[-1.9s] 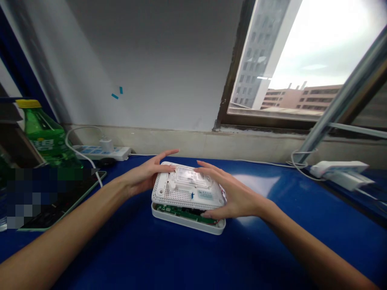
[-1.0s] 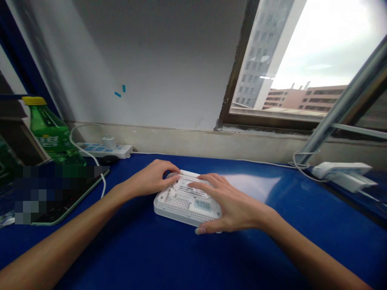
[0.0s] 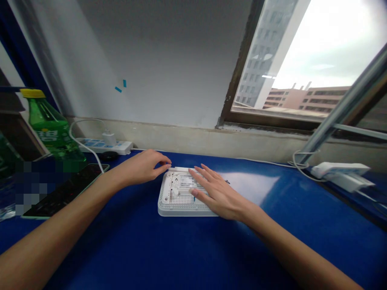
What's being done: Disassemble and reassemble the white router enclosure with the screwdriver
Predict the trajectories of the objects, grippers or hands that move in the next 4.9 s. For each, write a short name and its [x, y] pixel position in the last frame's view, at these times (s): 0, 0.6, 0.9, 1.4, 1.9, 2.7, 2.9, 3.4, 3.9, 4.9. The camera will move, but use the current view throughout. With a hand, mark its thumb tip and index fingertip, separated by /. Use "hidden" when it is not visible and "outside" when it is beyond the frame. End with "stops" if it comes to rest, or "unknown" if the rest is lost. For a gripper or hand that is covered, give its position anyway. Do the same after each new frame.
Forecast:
white perforated router cover: [189, 192] [190, 192] [194, 191] [197, 193] [195, 193] [197, 192] [197, 191] [196, 190] [192, 194] [192, 194]
purple-handled screwdriver: [232, 205] [232, 205] [232, 205] [232, 205] [232, 205] [232, 205] [228, 188] [233, 185] [220, 187] [230, 176]
screwdriver shaft with red collar: hidden hidden hidden hidden hidden hidden hidden [218, 166] [199, 168] [183, 171]
left hand: [171, 167]/[175, 168] [181, 159]/[184, 152] [193, 174]/[193, 159] [194, 185]/[196, 171] [194, 185]/[196, 172] [199, 192]/[196, 179] [197, 217]/[197, 178] [198, 205]/[198, 177] [204, 181]/[210, 174] [189, 174]/[197, 156]
right hand: [194, 190]/[192, 164] [197, 182]/[192, 166] [206, 172]/[199, 163] [212, 181]/[210, 167] [218, 209]/[209, 174] [222, 176]/[227, 182] [226, 194]/[229, 193] [223, 181]/[226, 176] [212, 189]/[217, 181] [214, 177]/[211, 175]

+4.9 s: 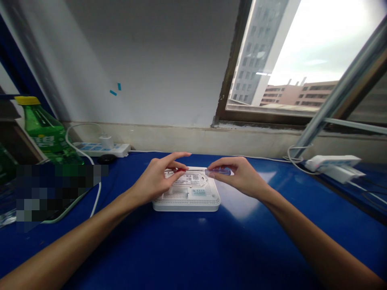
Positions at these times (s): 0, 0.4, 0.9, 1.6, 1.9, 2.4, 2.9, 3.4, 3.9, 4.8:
white perforated router cover: [187, 189] [187, 189] [187, 189] [187, 189] [187, 189] [187, 189] [196, 188] [198, 187] [197, 188] [195, 188]
purple-handled screwdriver: [218, 171] [217, 173] [218, 170] [204, 180] [203, 184] [217, 166] [251, 171] [249, 173] [252, 170] [237, 172]
screwdriver shaft with red collar: [179, 170] [188, 170] [188, 173] [193, 181] [195, 185] [205, 164] [237, 173] [233, 175] [235, 174] [220, 174]
left hand: [185, 173]/[192, 154] [185, 175]/[191, 152] [180, 178]/[194, 156] [193, 184]/[197, 159] [197, 186]/[199, 160] [185, 165]/[185, 157] [198, 201]/[203, 186] [198, 200]/[205, 186] [198, 201]/[205, 186] [197, 204]/[198, 177]
right hand: [208, 174]/[206, 172] [207, 176]/[205, 174] [208, 173]/[206, 172] [204, 183]/[201, 180] [200, 189]/[195, 185] [218, 167]/[212, 167] [245, 174]/[242, 175] [245, 176]/[238, 177] [245, 174]/[241, 174] [231, 174]/[224, 175]

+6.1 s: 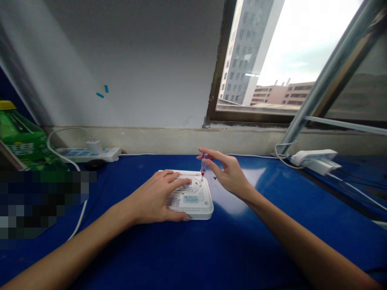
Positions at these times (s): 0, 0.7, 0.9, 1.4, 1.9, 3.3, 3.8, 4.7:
screwdriver shaft with red collar: [202, 176] [203, 174] [203, 171] [202, 168] [205, 168] stops
left hand: [187, 221]/[191, 182] [188, 220]/[192, 179] [189, 218]/[192, 178] [191, 217]/[191, 177] [190, 215]/[193, 177] [192, 214]/[188, 175] [191, 214]/[189, 174] [191, 216]/[187, 171]

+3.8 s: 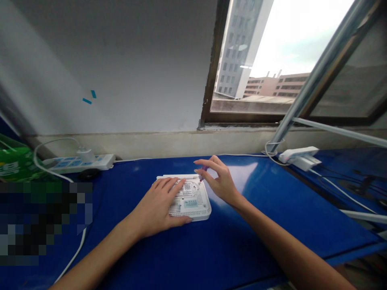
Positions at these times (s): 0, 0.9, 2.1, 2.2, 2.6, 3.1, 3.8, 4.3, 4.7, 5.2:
left hand: [190, 221]/[185, 181] [189, 223]/[184, 178] [173, 191]/[182, 175] [174, 190]/[181, 174] [174, 190]/[182, 174] [175, 191]/[183, 176] [176, 193]/[180, 170] [175, 219]/[174, 167] stops
right hand: [199, 170]/[194, 162] [199, 170]/[196, 160] [199, 170]/[194, 161] [197, 170]/[194, 162] [196, 175]/[193, 163] [201, 175]/[194, 165] [199, 173]/[196, 163] [197, 177]/[195, 166] [197, 178]/[197, 160] [200, 175]/[195, 163]

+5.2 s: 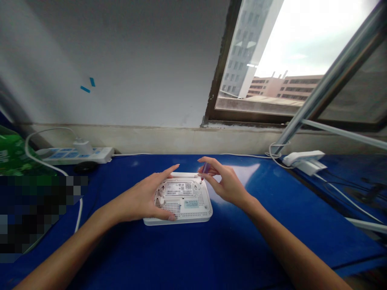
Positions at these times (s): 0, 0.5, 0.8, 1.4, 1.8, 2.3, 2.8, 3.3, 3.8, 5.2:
white router base shell: [179, 221] [178, 221] [179, 221] [179, 220] [179, 220] [179, 220] [179, 220] [180, 219] [180, 220] [183, 213]
purple-handled screwdriver: [204, 171] [202, 170] [205, 171] [202, 170] [203, 170] [202, 171] [205, 171] [223, 162] stops
screwdriver shaft with red collar: [201, 180] [201, 180] [202, 180] [200, 181] [200, 181] [200, 181] [200, 181] [219, 173] [217, 173] [211, 179]
left hand: [174, 218]/[177, 166] [174, 218]/[178, 166] [174, 218]/[178, 167] [174, 217]/[178, 167] [174, 217]/[177, 167] [174, 217]/[178, 167] [173, 217]/[178, 167] [174, 215]/[178, 168] [174, 214]/[179, 169] [183, 208]/[180, 168]
right hand: [203, 174]/[198, 162] [203, 173]/[196, 158] [200, 173]/[198, 163] [201, 176]/[194, 165] [200, 175]/[197, 160] [201, 178]/[195, 164] [201, 176]/[199, 160] [219, 165]/[219, 152] [217, 166]/[218, 154] [216, 168]/[220, 150]

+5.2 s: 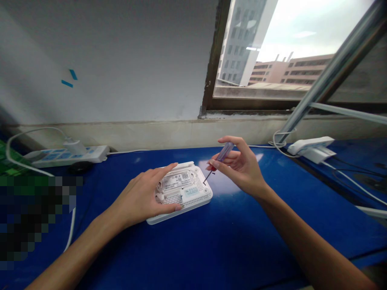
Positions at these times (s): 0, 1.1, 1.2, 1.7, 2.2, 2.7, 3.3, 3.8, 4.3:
purple-handled screwdriver: [221, 157] [213, 166] [213, 167] [210, 174] [209, 174] [209, 177] [209, 174] [207, 175] [206, 175]
screwdriver shaft with red collar: [209, 175] [208, 183] [208, 184] [206, 186] stops
right hand: [213, 163]/[218, 141] [209, 175]/[207, 153] [207, 177]/[205, 153] [212, 173]/[199, 158] [214, 170]/[201, 161] [212, 175]/[199, 166] [209, 176]/[198, 163] [213, 172]/[198, 160] [212, 172]/[195, 160]

